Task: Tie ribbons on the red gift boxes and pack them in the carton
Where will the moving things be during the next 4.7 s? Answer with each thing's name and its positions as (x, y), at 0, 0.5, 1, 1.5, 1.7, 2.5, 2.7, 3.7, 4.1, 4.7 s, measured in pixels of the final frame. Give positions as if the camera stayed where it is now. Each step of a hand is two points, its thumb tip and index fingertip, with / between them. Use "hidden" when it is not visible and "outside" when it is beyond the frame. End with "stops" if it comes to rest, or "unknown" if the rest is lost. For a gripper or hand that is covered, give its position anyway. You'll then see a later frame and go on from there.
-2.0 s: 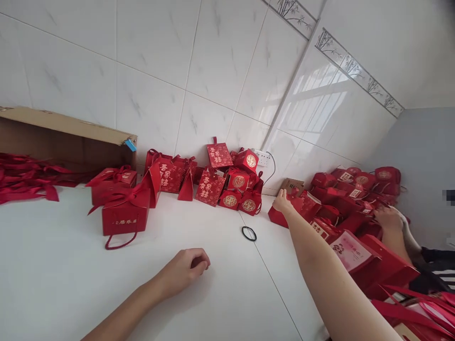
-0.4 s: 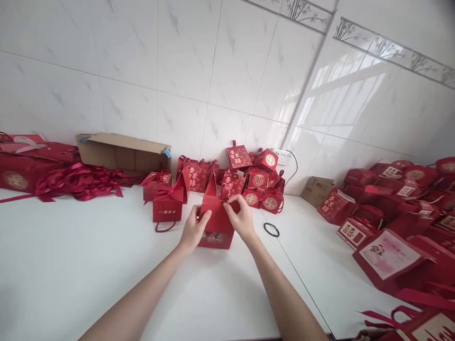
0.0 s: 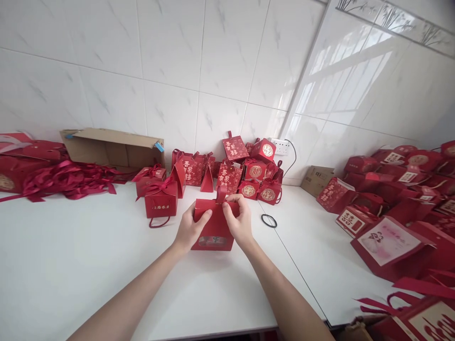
red gift box with clear window: (213, 226) (209, 231) (208, 232) (209, 235) (209, 234) (219, 221) (230, 210) (234, 201) (236, 202) (226, 213)
left hand: (210, 209)/(209, 207) (210, 207)/(208, 205) (210, 206)/(208, 208) (210, 206)/(210, 207) (210, 206)/(210, 207) (211, 210)/(207, 200) (222, 222)/(211, 201) (217, 215)/(214, 201) (218, 219)/(217, 203) (206, 206)/(209, 200)
right hand: (225, 203)/(225, 203) (222, 207)/(223, 206) (221, 206)/(222, 207) (222, 209)/(223, 209) (222, 209)/(222, 209) (235, 197)/(236, 197) (254, 192)/(253, 195) (252, 191)/(245, 189) (257, 189)/(250, 189) (237, 199)/(231, 203)

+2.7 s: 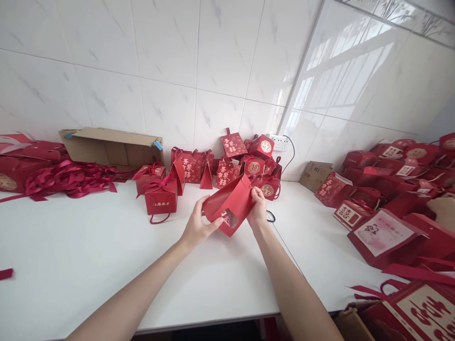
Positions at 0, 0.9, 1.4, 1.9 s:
red gift box with clear window: (230, 206) (233, 197) (235, 198) (226, 208)
left hand: (222, 217)/(210, 197) (217, 211)/(214, 197) (217, 214)/(216, 199) (206, 201)/(209, 196)
right hand: (252, 188)/(252, 191) (251, 186)/(244, 185) (255, 184)/(249, 184) (236, 195)/(230, 199)

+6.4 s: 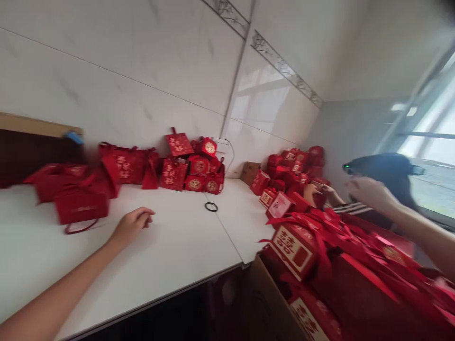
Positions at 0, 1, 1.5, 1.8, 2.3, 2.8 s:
red gift box with ribbon bow and cord handle: hidden (75, 207) (71, 206) (57, 207) (56, 209) (19, 230)
left hand: (149, 214)/(153, 216) (146, 226)/(153, 226) (164, 233)/(163, 245) (148, 244)/(149, 266) (147, 222)/(142, 242) (141, 231)/(142, 250)
right hand: (347, 184)/(345, 194) (60, 206)/(108, 182) (51, 205)/(101, 185) (36, 209)/(87, 186) (71, 213)/(72, 196) outside/(38, 208)

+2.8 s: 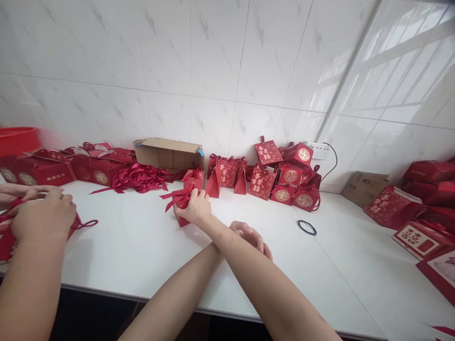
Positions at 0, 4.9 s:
red gift box with ribbon bow and cord handle: (185, 207) (258, 213)
right hand: (174, 210)/(190, 195) (250, 220)/(246, 217)

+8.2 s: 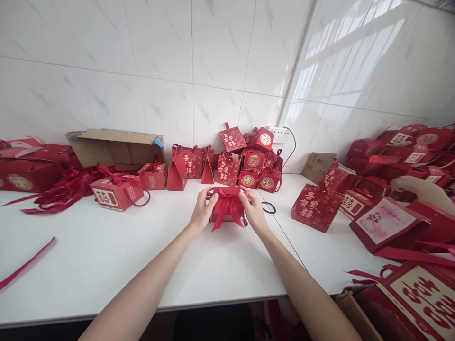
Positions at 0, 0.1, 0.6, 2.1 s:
red gift box with ribbon bow and cord handle: (227, 206) (228, 206) (226, 206) (232, 193)
left hand: (216, 194)/(215, 189) (220, 196)/(214, 188) (213, 193)/(211, 198) (226, 200)/(221, 204)
right hand: (241, 192)/(239, 199) (239, 193)/(240, 202) (235, 195)/(240, 203) (230, 206)/(249, 180)

